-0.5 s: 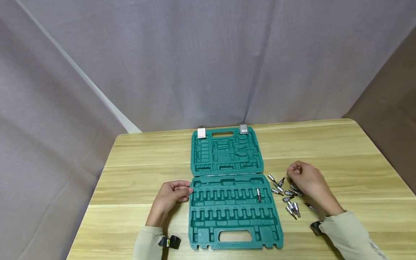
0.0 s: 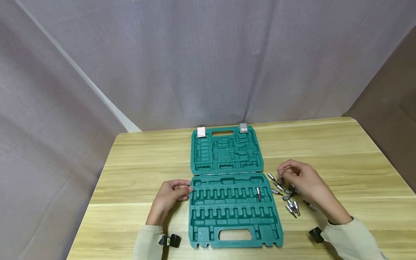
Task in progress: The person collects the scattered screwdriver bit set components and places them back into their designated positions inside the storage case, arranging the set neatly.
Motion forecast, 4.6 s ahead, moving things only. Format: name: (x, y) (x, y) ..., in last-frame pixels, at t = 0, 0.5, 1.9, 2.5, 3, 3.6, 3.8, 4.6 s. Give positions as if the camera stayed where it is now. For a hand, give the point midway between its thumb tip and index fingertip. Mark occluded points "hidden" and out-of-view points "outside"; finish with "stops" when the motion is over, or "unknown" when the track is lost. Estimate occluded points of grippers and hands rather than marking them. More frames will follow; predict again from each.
chrome socket with dark bit: (281, 178) (268, 186) (252, 195) stops
right hand: (285, 170) (273, 178) (258, 188) (258, 188) (258, 188) (259, 185) (266, 179) (298, 186)

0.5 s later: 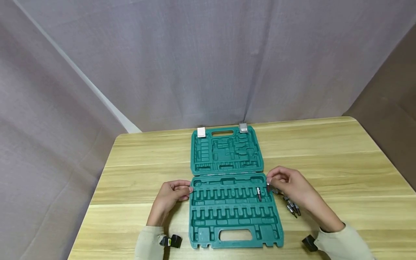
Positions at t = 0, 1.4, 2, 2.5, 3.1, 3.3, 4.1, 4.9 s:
chrome socket with dark bit: (268, 186) (252, 195) stops
right hand: (274, 178) (258, 188) (259, 188) (258, 188) (259, 185) (266, 179) (298, 186) (294, 191)

